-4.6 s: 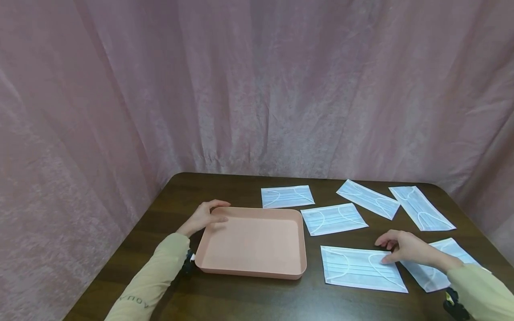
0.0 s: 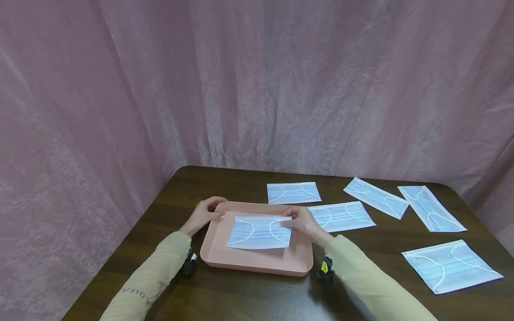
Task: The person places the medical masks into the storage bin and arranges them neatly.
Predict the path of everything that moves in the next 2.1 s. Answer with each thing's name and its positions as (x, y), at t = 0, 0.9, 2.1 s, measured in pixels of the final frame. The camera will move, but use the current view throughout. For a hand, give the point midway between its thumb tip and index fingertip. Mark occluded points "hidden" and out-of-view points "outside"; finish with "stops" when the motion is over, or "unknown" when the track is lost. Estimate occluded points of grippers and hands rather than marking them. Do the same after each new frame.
right hand: (279, 220) (276, 226) (291, 197)

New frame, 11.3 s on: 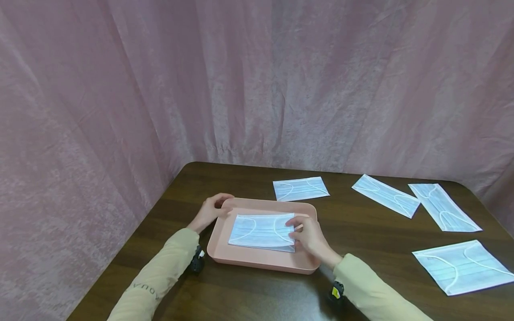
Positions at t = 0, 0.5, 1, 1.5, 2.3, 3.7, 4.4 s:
right hand: (285, 230) (286, 235) (287, 236) (289, 234) (334, 213) (456, 244) (462, 247)

